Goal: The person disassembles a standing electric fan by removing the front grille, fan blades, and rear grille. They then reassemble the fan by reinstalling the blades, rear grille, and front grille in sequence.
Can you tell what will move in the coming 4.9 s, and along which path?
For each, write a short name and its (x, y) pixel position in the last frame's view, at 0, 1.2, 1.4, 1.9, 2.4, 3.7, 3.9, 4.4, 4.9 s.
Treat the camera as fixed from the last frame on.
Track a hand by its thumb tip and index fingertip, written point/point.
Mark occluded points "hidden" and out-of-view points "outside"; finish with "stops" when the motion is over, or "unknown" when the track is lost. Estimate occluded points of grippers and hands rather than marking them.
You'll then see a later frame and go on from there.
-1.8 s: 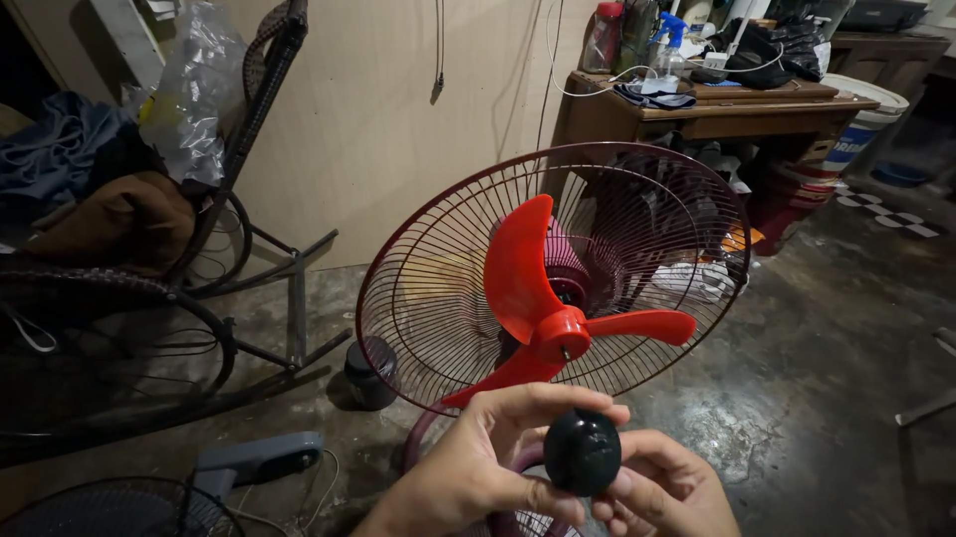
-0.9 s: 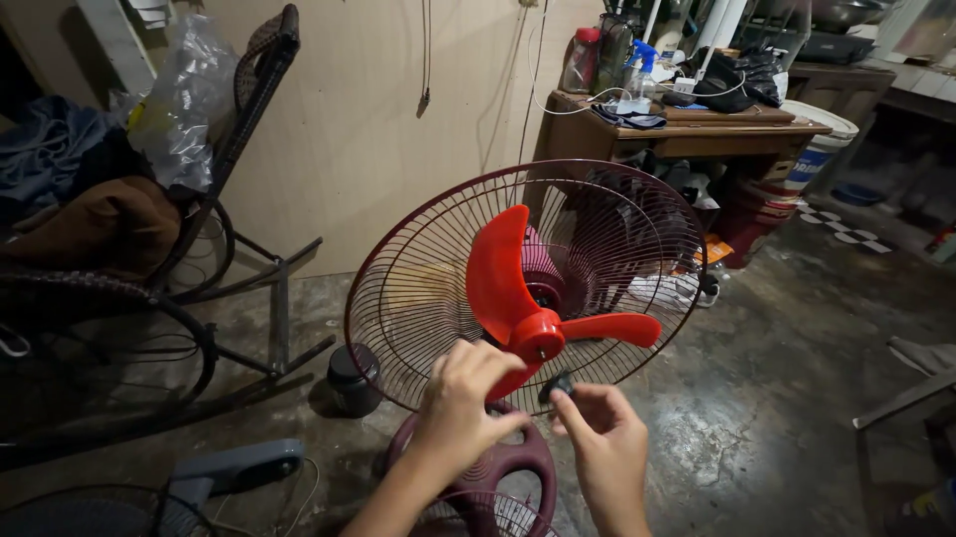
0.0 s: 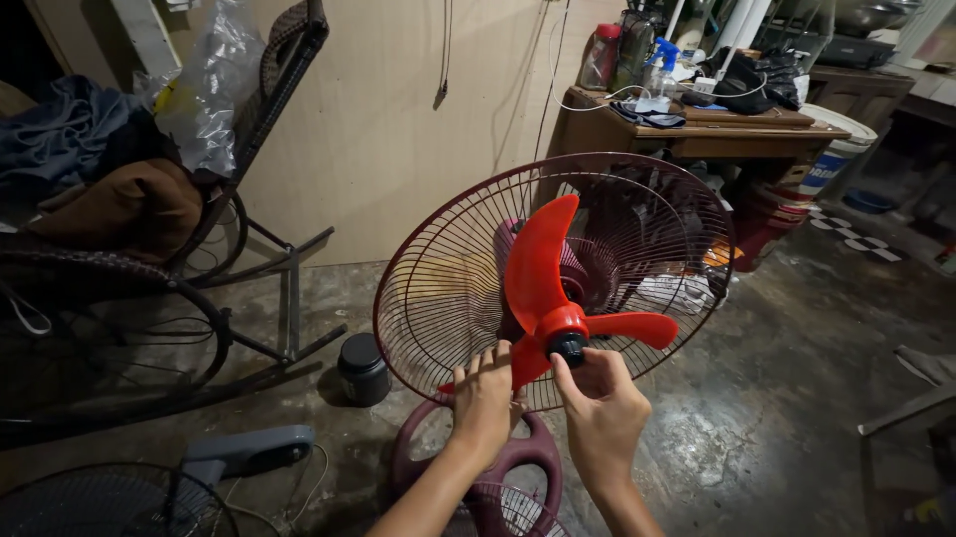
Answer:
right hand: (558, 361)/(577, 351) (547, 371)/(559, 352) (568, 357)/(593, 352) (556, 372)/(563, 347) (521, 388)/(531, 370) (549, 360)/(586, 346) (556, 352)/(578, 367) (550, 358)/(580, 353) (551, 357)/(577, 347)

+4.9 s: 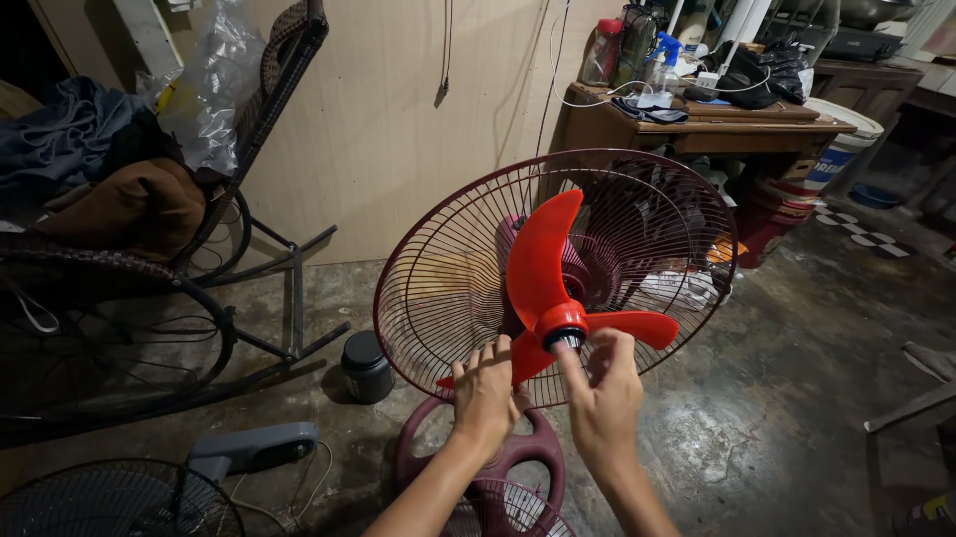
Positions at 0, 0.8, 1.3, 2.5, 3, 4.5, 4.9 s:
right hand: (554, 353)/(580, 342) (551, 360)/(593, 329) (549, 347)/(586, 339) (565, 330)/(552, 361) (559, 329)/(549, 361) (548, 355)/(575, 366) (551, 358)/(576, 363)

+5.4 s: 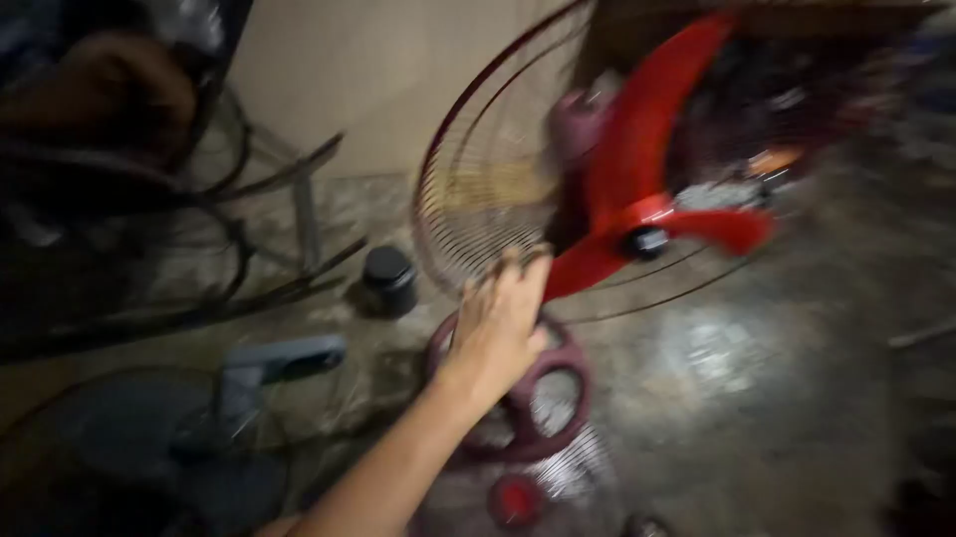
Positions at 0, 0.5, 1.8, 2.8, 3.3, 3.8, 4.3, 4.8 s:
maroon front grille with red logo cap: (515, 497) (515, 497) (654, 391) (625, 261) (613, 232) (612, 236) (597, 235) (600, 228)
red three-blade fan propeller: (635, 221) (613, 200) stops
left hand: (539, 327)/(541, 245) (497, 342)/(490, 316) (422, 338)/(453, 305) (333, 213)/(356, 278) (361, 199)/(387, 223) (358, 96)/(399, 119) (386, 110)/(389, 106) (384, 125)/(389, 120)
right hand: (523, 519)/(528, 512) outside (945, 404)/(851, 299) outside (900, 230)/(838, 251) (877, 209)/(842, 210) (857, 201)/(820, 193) (871, 170)/(832, 174)

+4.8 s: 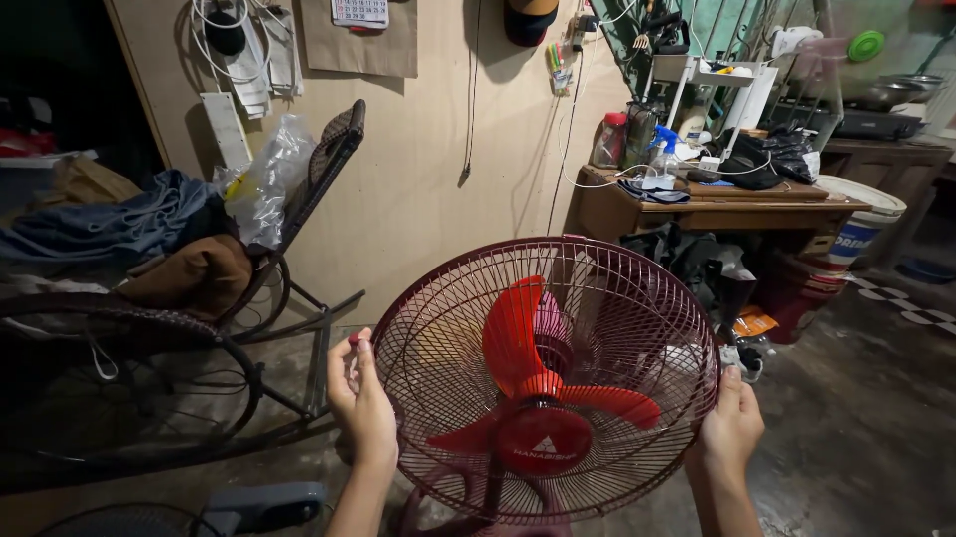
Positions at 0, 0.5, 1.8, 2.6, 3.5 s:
maroon front grille with red logo cap: (544, 410) (542, 406) (545, 407) (516, 398) (518, 391)
left hand: (361, 344)/(367, 338) (361, 344)/(368, 341) (370, 345)/(373, 347) (373, 371)/(350, 357) (373, 390)/(348, 388)
right hand: (736, 374)/(712, 375) (734, 368)/(708, 375) (731, 370)/(708, 378) (713, 370)/(705, 374) (713, 357)/(705, 366)

